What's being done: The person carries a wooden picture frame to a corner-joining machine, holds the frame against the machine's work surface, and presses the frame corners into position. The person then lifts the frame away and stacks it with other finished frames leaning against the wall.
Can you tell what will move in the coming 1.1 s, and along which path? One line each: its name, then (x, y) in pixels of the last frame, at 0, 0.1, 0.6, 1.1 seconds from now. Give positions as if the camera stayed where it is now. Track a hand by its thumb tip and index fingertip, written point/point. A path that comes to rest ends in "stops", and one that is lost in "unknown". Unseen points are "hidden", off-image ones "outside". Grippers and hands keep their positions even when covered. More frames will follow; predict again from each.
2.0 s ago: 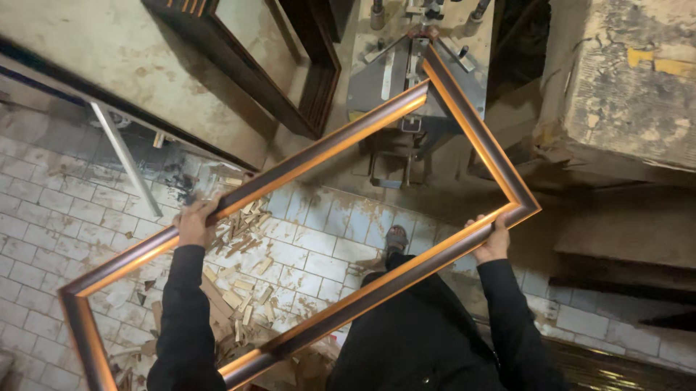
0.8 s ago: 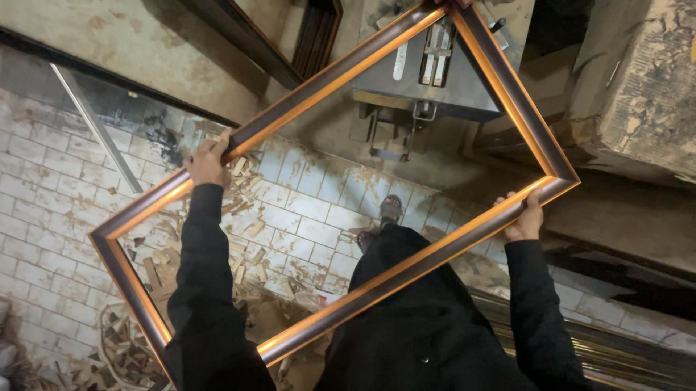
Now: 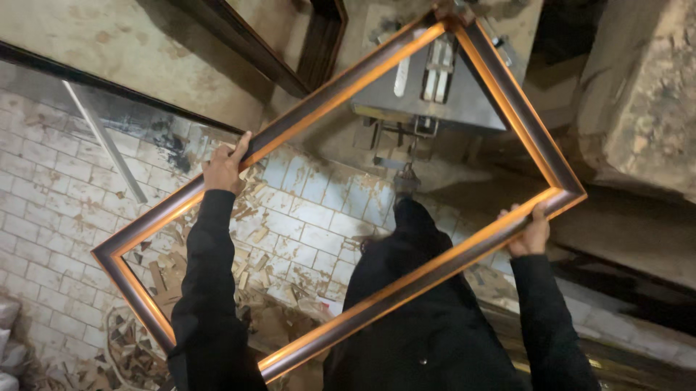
left hand: (236, 176)/(247, 135) (233, 171)/(247, 134) (235, 180)/(248, 139) (255, 170)/(269, 124)
right hand: (547, 198)/(527, 197) (548, 201)/(525, 202) (550, 203)/(531, 206) (549, 208)/(533, 212)

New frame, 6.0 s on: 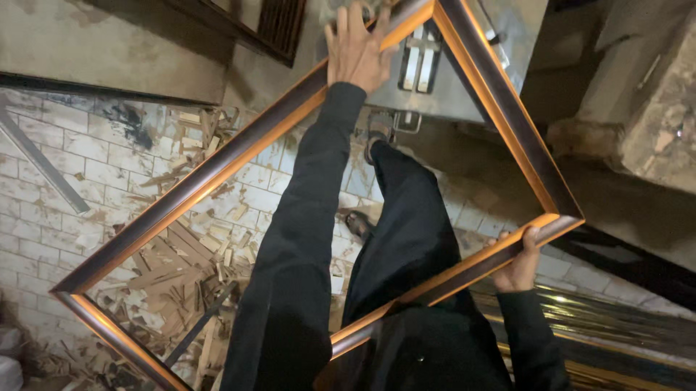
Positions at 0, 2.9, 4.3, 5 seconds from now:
brown and copper wooden picture frame: (321, 234) (328, 215) (320, 180) (104, 319)
left hand: (390, 47)/(390, 5) (404, 23)/outside (328, 285)/(324, 284) (156, 390)/outside
right hand: (537, 230)/(519, 231) (551, 216)/(529, 216) (232, 137)/(202, 106) (62, 197)/(39, 168)

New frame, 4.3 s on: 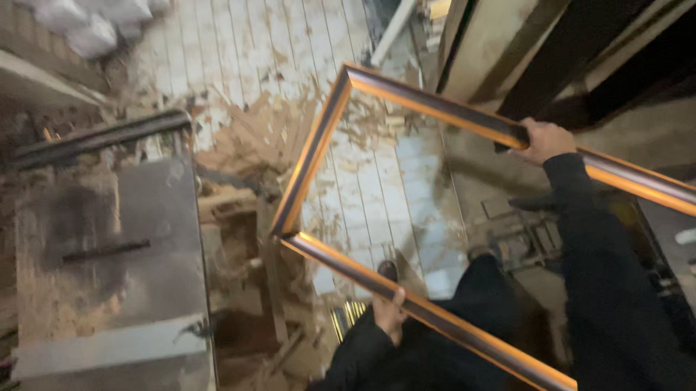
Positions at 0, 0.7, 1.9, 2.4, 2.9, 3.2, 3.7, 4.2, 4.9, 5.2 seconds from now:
brown and copper wooden picture frame: (511, 239) (393, 139) (459, 238) (482, 252) (475, 245) (486, 249) (486, 252) (499, 259) (497, 264) (497, 264)
left hand: (399, 289)/(389, 284) (288, 196)/(238, 199) (546, 172)/(615, 164) (567, 181)/(640, 170) (566, 180)/(638, 172) (565, 180)/(640, 171) (562, 179)/(634, 172) (562, 181)/(637, 173) (558, 181)/(631, 175) (557, 182)/(631, 176)
right hand: (506, 154)/(520, 122) (533, 84)/(582, 71) outside outside outside outside outside outside outside outside

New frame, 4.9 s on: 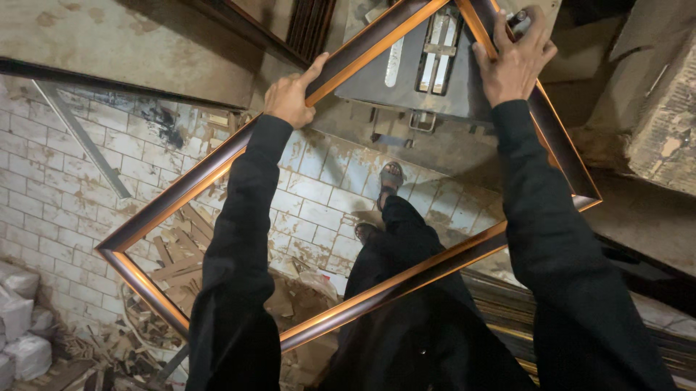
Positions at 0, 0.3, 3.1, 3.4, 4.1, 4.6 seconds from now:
right hand: (477, 48)/(503, 14) (475, 47)/(500, 11) (470, 60)/(489, 38) (470, 64)/(487, 42) (471, 63)/(490, 42) (464, 69)/(487, 41)

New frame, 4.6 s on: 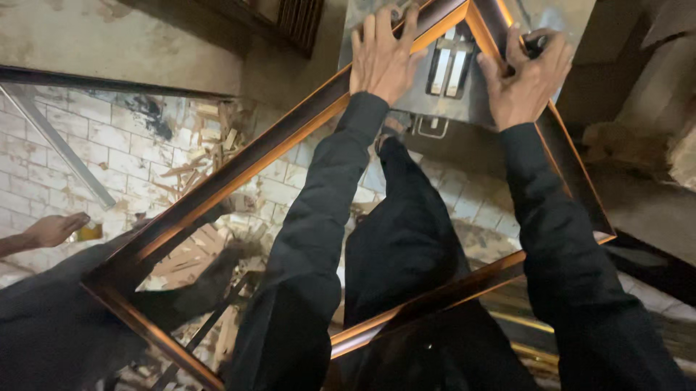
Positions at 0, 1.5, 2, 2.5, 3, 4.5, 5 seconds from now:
brown and copper wooden picture frame: (353, 237) (351, 218) (348, 222) (348, 220) (347, 218) (358, 212) (379, 191)
left hand: (419, 51)/(415, 4) (422, 17)/outside (342, 75)/(309, 48) (348, 82)/(321, 67) (352, 75)/(325, 55) (242, 165)/(253, 136) (194, 217)/(128, 219)
right hand: (485, 70)/(513, 38) (488, 28)/outside (489, 40)/(514, 4) (488, 50)/(517, 11) (497, 39)/(520, 11) (567, 173)/(599, 143) (640, 186)/outside

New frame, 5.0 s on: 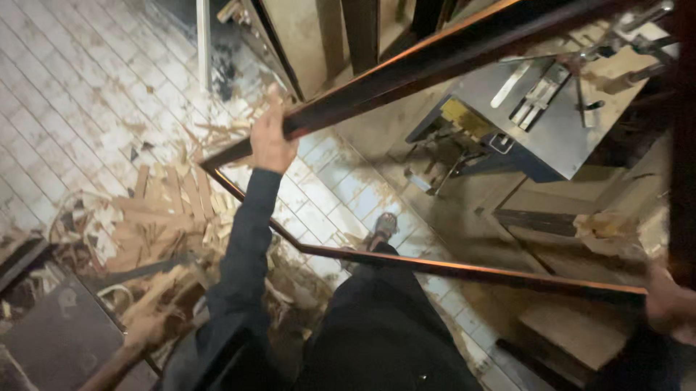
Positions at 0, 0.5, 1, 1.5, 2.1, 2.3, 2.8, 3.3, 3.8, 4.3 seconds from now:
brown and copper wooden picture frame: (457, 174) (278, 225) (280, 184) (385, 53) outside outside outside outside outside outside
left hand: (298, 130)/(278, 91) (199, 202)/(121, 221) (233, 223)/(217, 203) (330, 90)/(325, 61) outside outside outside outside outside outside
right hand: (621, 263)/(667, 244) (379, 201)/(357, 179) (334, 122)/(317, 104) (477, 143)/(500, 119) (533, 238)/(560, 232) (532, 247)/(561, 244) (505, 237)/(539, 241) (468, 247)/(498, 252) (486, 249)/(516, 243) (497, 232)/(526, 223)

